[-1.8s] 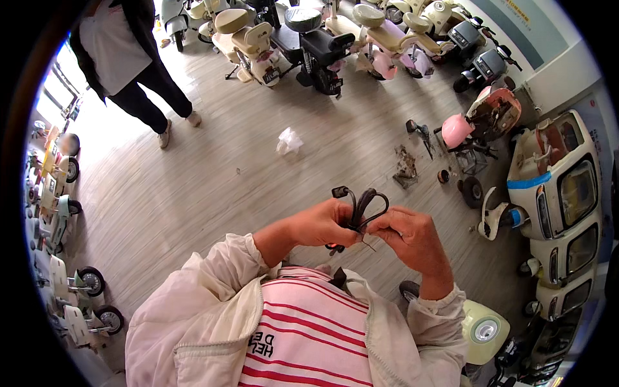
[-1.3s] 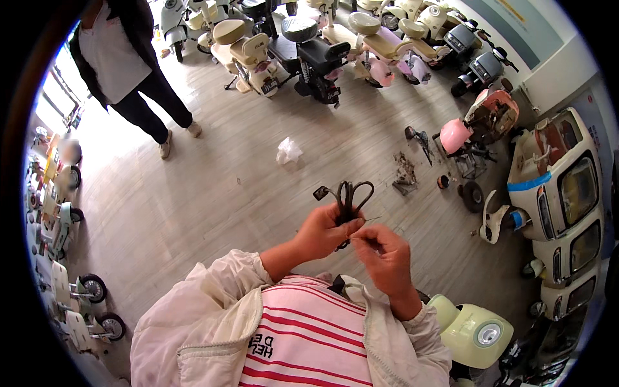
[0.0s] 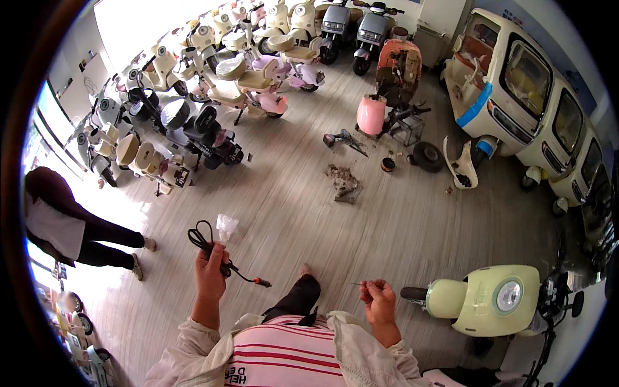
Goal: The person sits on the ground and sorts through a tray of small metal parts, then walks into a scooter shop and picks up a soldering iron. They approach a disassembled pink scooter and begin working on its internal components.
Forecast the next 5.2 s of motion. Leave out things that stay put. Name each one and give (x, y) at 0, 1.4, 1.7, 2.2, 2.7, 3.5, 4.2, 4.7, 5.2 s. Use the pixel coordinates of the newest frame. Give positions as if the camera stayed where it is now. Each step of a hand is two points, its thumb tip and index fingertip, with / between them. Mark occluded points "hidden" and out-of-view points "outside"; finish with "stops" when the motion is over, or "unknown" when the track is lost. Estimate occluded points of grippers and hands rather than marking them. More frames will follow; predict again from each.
soldering iron with black cord: (219, 257) (330, 77) (337, 68) (347, 66) (377, 69) (377, 103) (387, 132) (390, 131) (360, 147)
left hand: (218, 244)/(222, 246) (329, 91)/(330, 94) (338, 80)/(338, 83) (347, 78)/(348, 81) (373, 79)/(376, 83) (381, 107)/(381, 110) (390, 134)/(385, 138) (395, 129)/(394, 130) (339, 138)/(341, 142)
right hand: (371, 282)/(373, 283) (380, 136)/(379, 137) (385, 128)/(384, 130) (399, 124)/(398, 127) (420, 131)/(419, 134) (413, 127)/(414, 129) (402, 147)/(404, 148) (393, 144)/(390, 138) (365, 159)/(363, 157)

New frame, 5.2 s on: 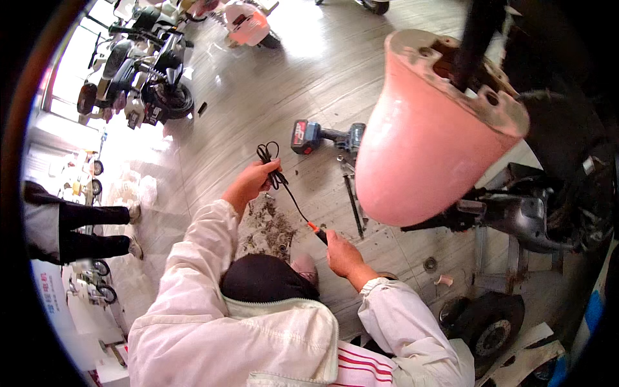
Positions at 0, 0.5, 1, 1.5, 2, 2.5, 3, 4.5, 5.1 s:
pink scooter front fender: (430, 135) (430, 135) (430, 135) (430, 135) (430, 135) (430, 135) (430, 135) (430, 135) (420, 149)
left hand: (282, 162)/(283, 173) (280, 173)/(274, 179) (254, 166)/(266, 165) (309, 184)/(326, 192) (345, 231)/(351, 217) (331, 243)/(340, 241) (345, 198)/(347, 195) (426, 230)/(437, 214) (406, 117)/(374, 84)
right hand: (330, 250)/(332, 239) (328, 253)/(334, 246) (313, 239)/(319, 232) (348, 209)/(329, 205) (362, 215)/(342, 205) (335, 244)/(338, 236) (394, 254)/(396, 250) (436, 241)/(429, 211) (462, 48)/(493, 21)

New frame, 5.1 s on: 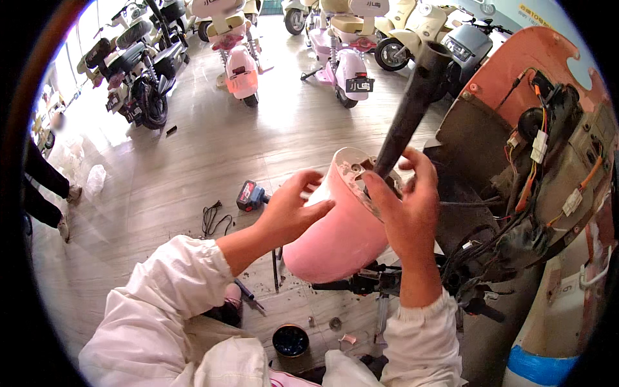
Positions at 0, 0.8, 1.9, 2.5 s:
pink scooter front fender: (337, 227) (345, 234) (354, 223) (356, 236)
black steering fork tube: (411, 106) (410, 101) (449, 72) (448, 80)
left hand: (330, 205)/(317, 178) (383, 200)/(380, 159) (383, 198)/(379, 175) (290, 206)/(300, 217)
right hand: (368, 177)/(398, 159) (395, 136)/(397, 162) (439, 78)/(447, 109) (448, 76)/(448, 104)

